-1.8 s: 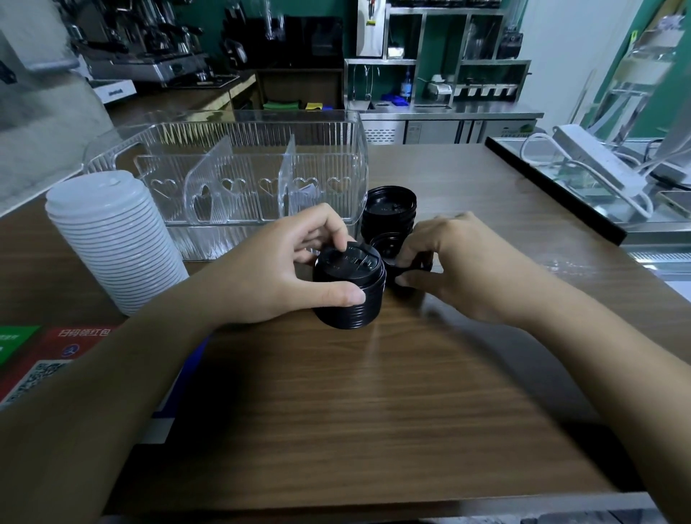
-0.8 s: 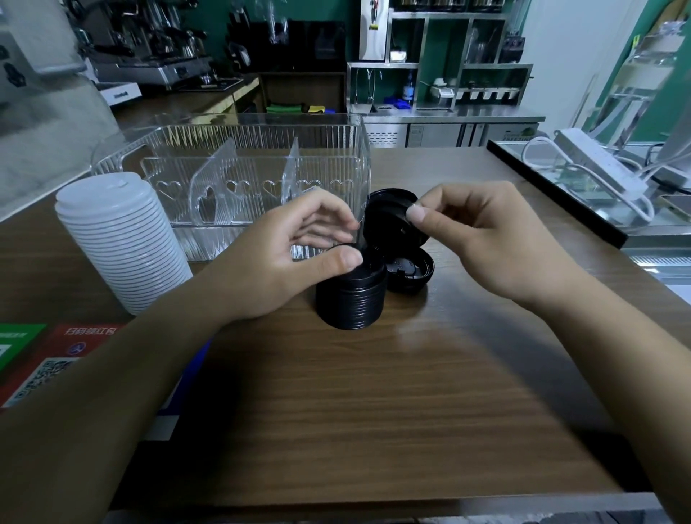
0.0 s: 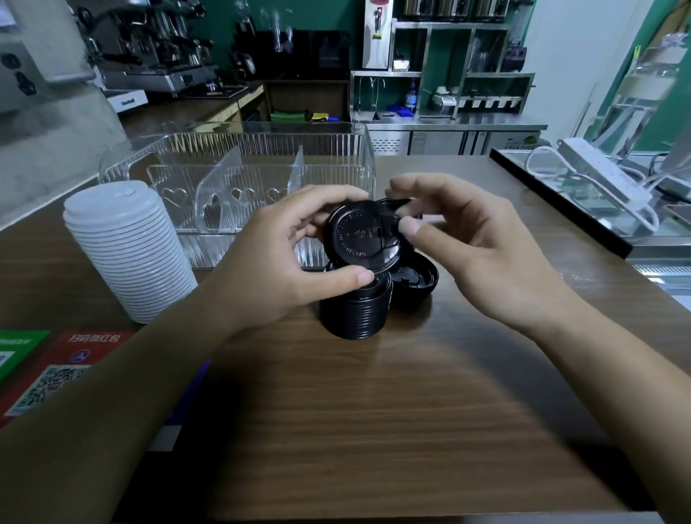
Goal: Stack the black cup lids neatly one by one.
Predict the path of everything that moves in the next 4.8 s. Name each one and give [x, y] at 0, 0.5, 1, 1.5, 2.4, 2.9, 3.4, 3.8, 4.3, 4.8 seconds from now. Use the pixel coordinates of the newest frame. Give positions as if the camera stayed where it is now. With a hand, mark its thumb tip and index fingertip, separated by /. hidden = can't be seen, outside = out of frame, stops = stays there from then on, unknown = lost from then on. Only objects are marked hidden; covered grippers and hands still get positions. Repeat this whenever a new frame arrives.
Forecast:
black cup lid: [364, 237] [368, 244] [361, 266] [356, 274] [357, 272] [357, 273] [357, 273] [357, 273] [357, 272] hidden
black cup lid: [411, 273] [411, 273] [411, 273] [411, 273] [411, 273] [415, 276] [415, 275] [409, 248] [378, 226] [372, 230]
left hand: [361, 275]/[361, 204] [368, 267]/[364, 213] [377, 329]/[375, 223] [368, 332]/[367, 226] [362, 319]/[371, 242] [361, 314]/[371, 261] [362, 315]/[371, 263] [367, 320]/[373, 246] [369, 282]/[361, 180] [368, 272]/[358, 196]
right hand: [406, 230]/[398, 194] [384, 276]/[386, 200] [371, 290]/[369, 228] [366, 289]/[357, 244] [384, 272]/[377, 236] [403, 295]/[398, 291] [400, 296]/[411, 289] [406, 248]/[421, 261] [416, 211]/[421, 248] [411, 216]/[396, 211]

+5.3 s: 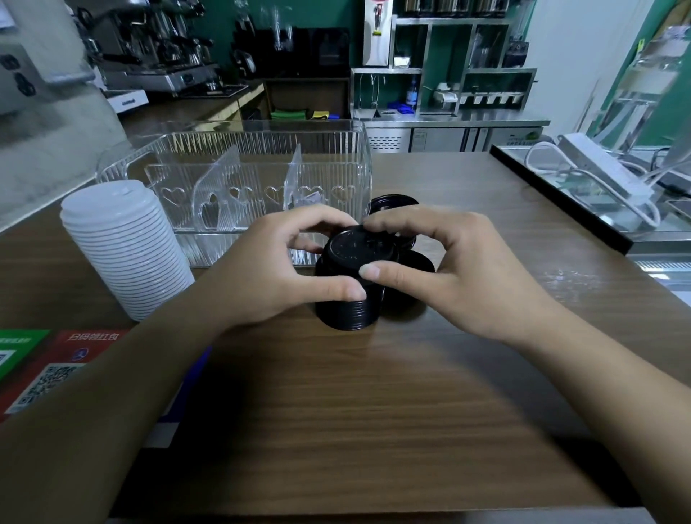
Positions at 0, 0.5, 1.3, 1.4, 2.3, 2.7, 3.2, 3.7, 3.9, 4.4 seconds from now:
black cup lid: [361, 251] [355, 262] [358, 267] [359, 267] [357, 266] [356, 267] [353, 269] [353, 268] [353, 268] hidden
black cup lid: [410, 270] [410, 270] [410, 270] [410, 270] [413, 275] [413, 276] [415, 268] [408, 211] [389, 211] [372, 221]
left hand: [359, 290]/[358, 231] [361, 316]/[362, 216] [364, 314]/[366, 228] [363, 311]/[364, 221] [353, 303]/[366, 252] [354, 305]/[366, 251] [353, 309]/[362, 255] [352, 239]/[353, 195] [368, 262]/[355, 178] [360, 260]/[350, 197]
right hand: [375, 268]/[375, 232] [370, 278]/[370, 242] [365, 291]/[360, 241] [370, 290]/[365, 236] [405, 297]/[409, 293] [395, 300]/[409, 293] [407, 266]/[418, 275] [442, 189]/[439, 225] [430, 196]/[417, 220] [419, 208]/[408, 188]

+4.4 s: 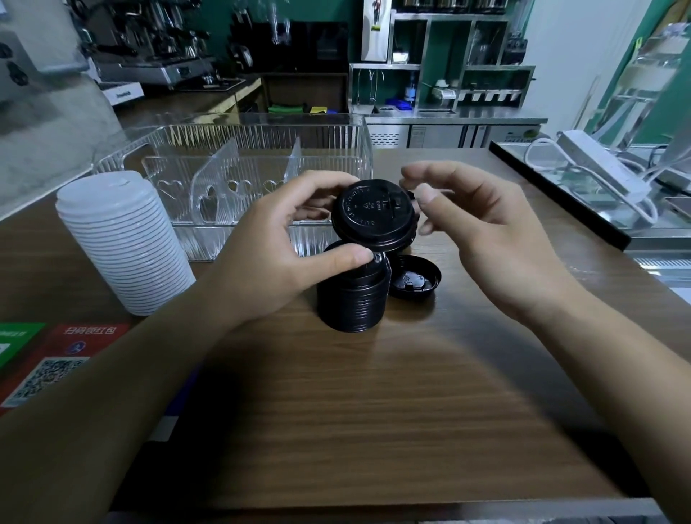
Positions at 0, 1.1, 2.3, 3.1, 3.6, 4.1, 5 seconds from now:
black cup lid: [374, 214] [358, 259] [353, 254] [354, 255] [359, 258] hidden hidden
black cup lid: [412, 278] [412, 278] [412, 281] [417, 253] [403, 197] [370, 212] [360, 255]
left hand: [361, 253]/[352, 190] [373, 310]/[369, 205] [367, 299]/[362, 242] [361, 300]/[361, 244] [377, 277]/[361, 189] [367, 256]/[353, 181] [367, 310]/[365, 222]
right hand: [421, 201]/[410, 181] [372, 277]/[360, 238] [406, 308]/[406, 283] [412, 262]/[419, 267] [438, 184]/[437, 208] [416, 199]/[402, 202] [372, 276]/[367, 235]

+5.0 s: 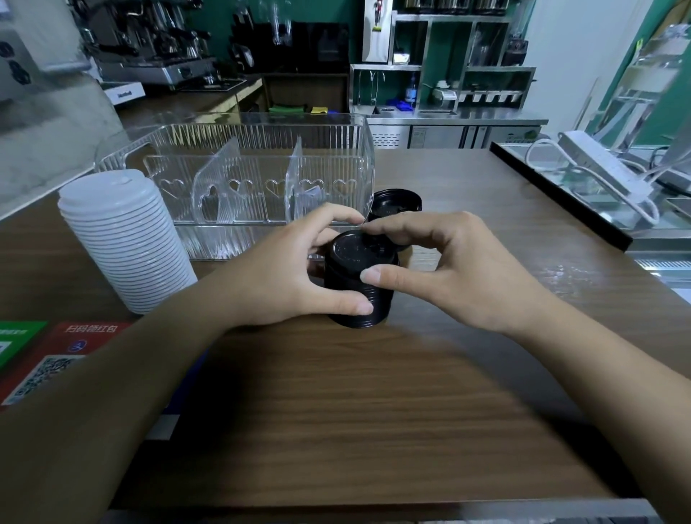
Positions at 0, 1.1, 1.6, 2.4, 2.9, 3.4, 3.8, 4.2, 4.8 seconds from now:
black cup lid: [394, 204] [395, 204] [398, 217] [407, 217] [407, 202] [375, 218] [366, 223] [365, 240] [363, 246]
left hand: [369, 310]/[367, 221] [370, 297]/[370, 240] [368, 298]/[369, 239] [369, 300]/[374, 235] [376, 258]/[354, 154] [382, 274]/[363, 183] [384, 278]/[351, 203] [388, 294]/[366, 197] [377, 299]/[364, 223]
right hand: [374, 275]/[369, 235] [396, 231]/[389, 223] [408, 249]/[403, 244] [411, 228]/[419, 229] [445, 171]/[421, 188] [398, 214]/[401, 186] [380, 250]/[382, 203] [378, 258]/[373, 227] [375, 267]/[369, 226]

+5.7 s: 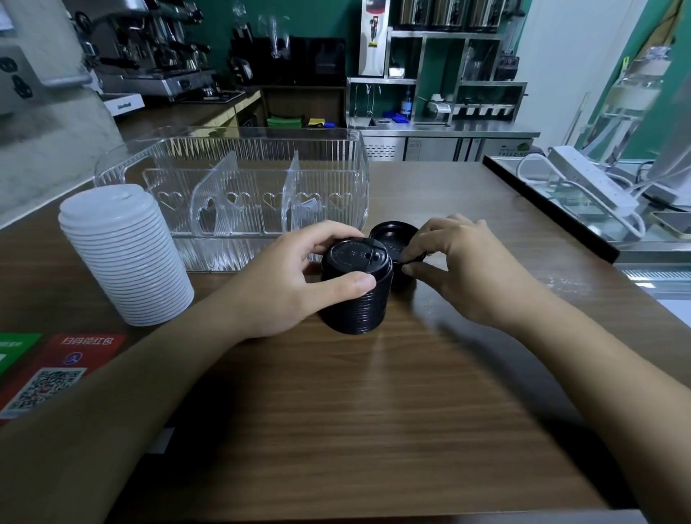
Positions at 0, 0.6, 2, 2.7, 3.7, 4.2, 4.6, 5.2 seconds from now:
black cup lid: [396, 242] [402, 245] [369, 233] [362, 249] [356, 259] stops
black cup lid: hidden hidden [405, 252] [405, 252] [405, 252] [402, 247] [400, 249] [402, 238]
left hand: [364, 281]/[366, 247] [363, 281]/[366, 247] [371, 283]/[355, 200] [375, 308]/[357, 218] [375, 308]/[366, 238] [369, 295]/[367, 246] [363, 277]/[367, 245] [366, 279]/[368, 242]
right hand: [407, 269]/[405, 265] [399, 273]/[414, 267] [412, 212]/[400, 200] [377, 267]/[375, 233] [368, 280]/[366, 239] [406, 275]/[400, 259] [406, 275]/[403, 272] [405, 252]/[409, 253]

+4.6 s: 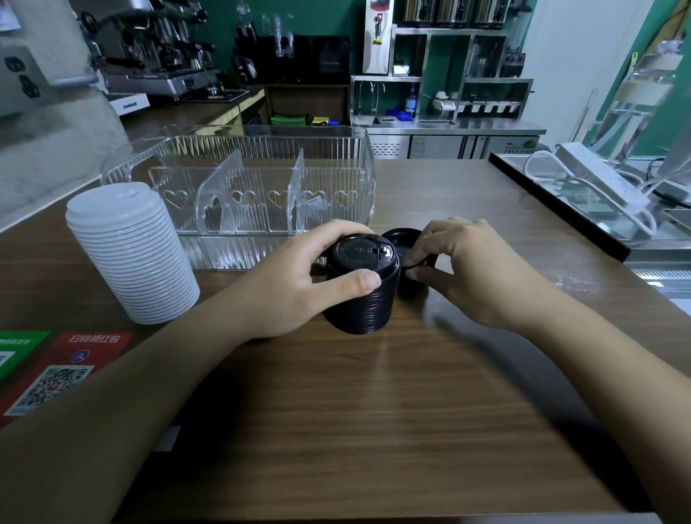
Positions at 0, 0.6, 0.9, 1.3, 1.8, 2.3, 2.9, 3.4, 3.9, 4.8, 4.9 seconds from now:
black cup lid: [407, 247] [409, 236] [422, 201] [398, 212] [377, 203] [375, 227] [363, 253] stops
left hand: [370, 276]/[373, 242] [373, 277]/[374, 240] [368, 254]/[360, 193] [377, 273]/[369, 174] [367, 248]/[347, 178] [374, 281]/[358, 203] [382, 312]/[368, 198] [369, 308]/[364, 205] [378, 308]/[369, 213] [368, 289]/[353, 245] [365, 287]/[352, 246]
right hand: [412, 274]/[410, 271] [412, 250]/[416, 251] [447, 191]/[436, 208] [439, 190]/[430, 216] [393, 251]/[404, 172] [388, 254]/[385, 211] [376, 279]/[370, 231] [384, 275]/[372, 233] [370, 281]/[379, 228] [404, 293]/[400, 276] [407, 287]/[402, 276]

